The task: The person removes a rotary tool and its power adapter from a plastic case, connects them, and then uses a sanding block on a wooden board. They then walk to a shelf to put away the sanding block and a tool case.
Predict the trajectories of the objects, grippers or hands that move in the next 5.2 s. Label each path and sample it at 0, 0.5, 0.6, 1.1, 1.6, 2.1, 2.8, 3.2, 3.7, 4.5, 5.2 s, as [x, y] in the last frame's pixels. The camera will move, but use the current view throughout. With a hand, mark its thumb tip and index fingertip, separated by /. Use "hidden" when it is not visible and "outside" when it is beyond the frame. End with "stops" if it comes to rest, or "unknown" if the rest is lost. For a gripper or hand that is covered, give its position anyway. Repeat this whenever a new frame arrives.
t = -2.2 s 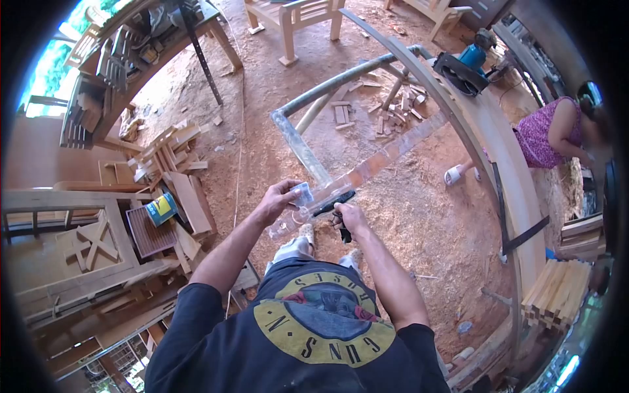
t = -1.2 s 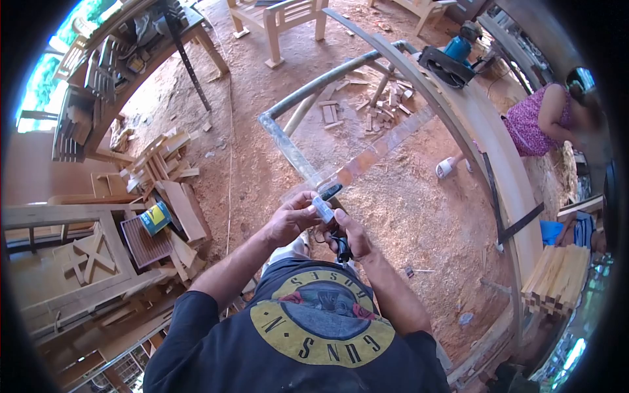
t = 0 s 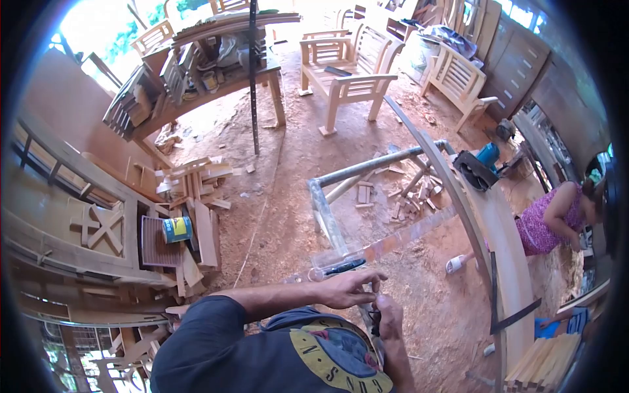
small clear plastic case of rotary bits: [374, 288] [391, 286] [390, 288] [388, 288] [388, 285] [380, 284] [378, 290] [376, 289] [377, 291] [371, 293] [369, 292]
black power adapter with cord: [374, 322] [388, 314] [389, 316] [397, 316] [396, 318] [396, 320] [406, 317] [404, 314] [400, 299] [392, 300] [388, 313]
left hand: [374, 298]/[375, 291] [387, 289]/[399, 272] [387, 292]/[400, 270] [383, 290]/[397, 267] [376, 288]/[390, 268] [373, 282]/[379, 271] [372, 287]/[378, 277] [369, 287]/[372, 276] [370, 291]/[377, 278] [371, 289]/[373, 282] [370, 288]/[370, 283]
right hand: [381, 296]/[372, 303] [394, 296]/[392, 296] [399, 296]/[392, 295] [406, 291]/[394, 299] [414, 283]/[387, 295] [403, 297]/[389, 298] [409, 290]/[406, 293] [401, 288]/[402, 290] [390, 284]/[390, 287] [381, 288]/[384, 285] [382, 290]/[386, 283]

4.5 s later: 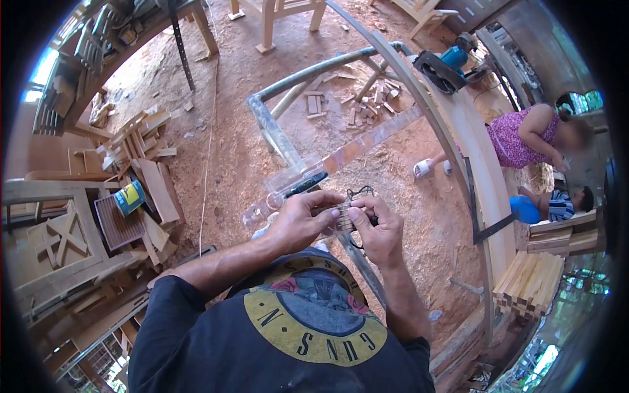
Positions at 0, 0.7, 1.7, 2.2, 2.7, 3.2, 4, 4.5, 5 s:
black power adapter with cord: [370, 222] [367, 239] [367, 243] [368, 242] [363, 248] stops
right hand: [353, 209]/[356, 204] [355, 212]/[357, 202] [356, 214]/[348, 215] [361, 215]/[345, 214] [351, 221]/[340, 223] stops

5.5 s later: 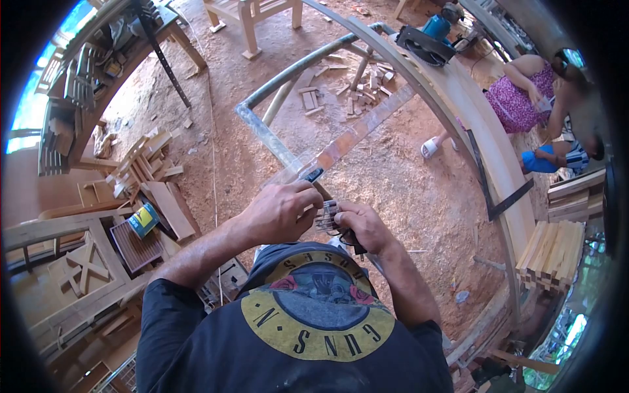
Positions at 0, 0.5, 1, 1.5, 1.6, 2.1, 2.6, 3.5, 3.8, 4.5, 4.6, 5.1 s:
small clear plastic case of rotary bits: [326, 215] [328, 215] [328, 214] [327, 213] [326, 213] [327, 210] [321, 203] [322, 204] [317, 207] [331, 222] [331, 224] [344, 224]
left hand: [312, 211]/[316, 206] [319, 213]/[321, 203] [325, 212]/[326, 203] [325, 211]/[325, 206] [324, 210]/[324, 205] [324, 199]/[326, 203] [289, 193]/[321, 186] [325, 203]/[320, 190] [321, 207]/[314, 195] [319, 229]/[326, 216] [320, 230]/[325, 220] [292, 197]/[295, 183]
right hand: [338, 216]/[331, 225] [340, 215]/[333, 223] [342, 216]/[326, 215] [334, 208]/[329, 214] [335, 208]/[330, 216] [336, 205]/[332, 215] [343, 198]/[331, 200] [336, 214]/[329, 216] [332, 216]/[331, 217] [324, 230]/[332, 225] [323, 231]/[333, 227] [346, 225]/[352, 227]

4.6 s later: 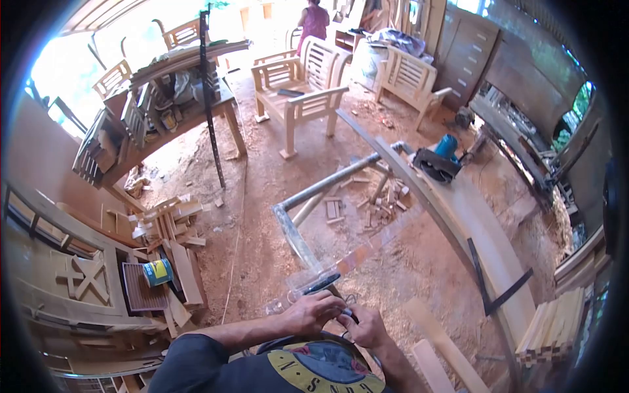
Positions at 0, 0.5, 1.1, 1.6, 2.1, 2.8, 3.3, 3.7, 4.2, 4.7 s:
small clear plastic case of rotary bits: [346, 312] [355, 315] [328, 297] [317, 286] [312, 283] [299, 284] stops
black power adapter with cord: [362, 332] [365, 334] [344, 321] [328, 311] [322, 309] [313, 306] [312, 310] [327, 310] [357, 314] [381, 312]
left hand: [338, 315]/[343, 309] [317, 290]/[320, 280] [287, 276]/[289, 269] [290, 281]/[287, 275] [288, 279]/[290, 275] [289, 280]/[293, 278] [292, 278]/[294, 277] [293, 281]/[292, 276] [297, 281]/[294, 275] [309, 274]/[311, 266]
right hand: [339, 318]/[347, 316] [357, 315]/[361, 318] [332, 298]/[331, 303] [319, 287]/[319, 291] [313, 284]/[314, 289] [305, 282]/[302, 289] [303, 285]/[306, 282] [321, 287]/[320, 281] [354, 292]/[350, 289] [395, 282]/[380, 277]

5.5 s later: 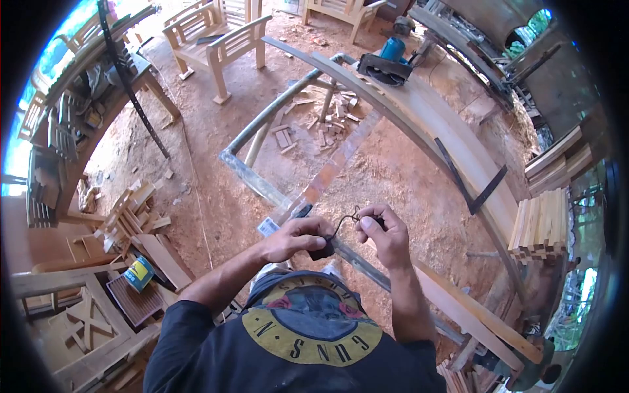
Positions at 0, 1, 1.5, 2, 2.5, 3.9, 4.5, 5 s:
black power adapter with cord: [321, 249] [324, 249] [356, 212] [353, 235] [344, 242] [299, 254] [337, 252] [352, 229]
left hand: [324, 244]/[331, 238] [347, 223]/[354, 238] [360, 192]/[373, 189] [360, 234]/[359, 231] [353, 213]/[368, 205] [331, 237]/[330, 254] [361, 221]/[365, 238] [364, 207]/[373, 200]
right hand: [365, 221]/[362, 215] [365, 237]/[368, 224] [350, 234]/[344, 231] [377, 234]/[376, 225] [350, 234]/[348, 227] [419, 219]/[418, 213] [393, 210]/[396, 190] [365, 233]/[363, 221]

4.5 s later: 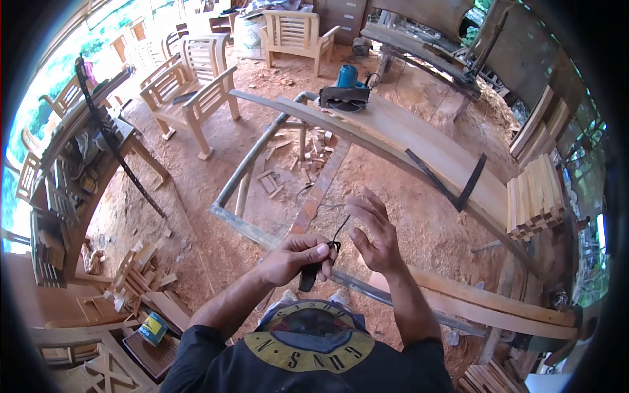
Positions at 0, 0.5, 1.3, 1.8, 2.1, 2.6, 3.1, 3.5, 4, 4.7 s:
black power adapter with cord: [310, 274] [324, 253] [320, 261] [322, 266] [315, 263] [311, 265] [315, 274] [308, 283] [301, 283] [312, 258]
left hand: [324, 244]/[333, 258] [326, 231]/[336, 224] [323, 239]/[331, 230] [327, 255]/[329, 265] [317, 242]/[327, 237] [308, 240]/[319, 232] [317, 256]/[322, 248] [309, 258]/[316, 254] [291, 256]/[299, 249] [256, 251]/[251, 241]
right hand: [352, 228]/[350, 210] [338, 254]/[335, 244] [327, 267]/[324, 261] [344, 247]/[344, 241] [324, 258]/[317, 250] [324, 253]/[326, 246] [322, 256]/[331, 252] [312, 256]/[301, 251] [296, 257]/[287, 260] [303, 244]/[302, 247]

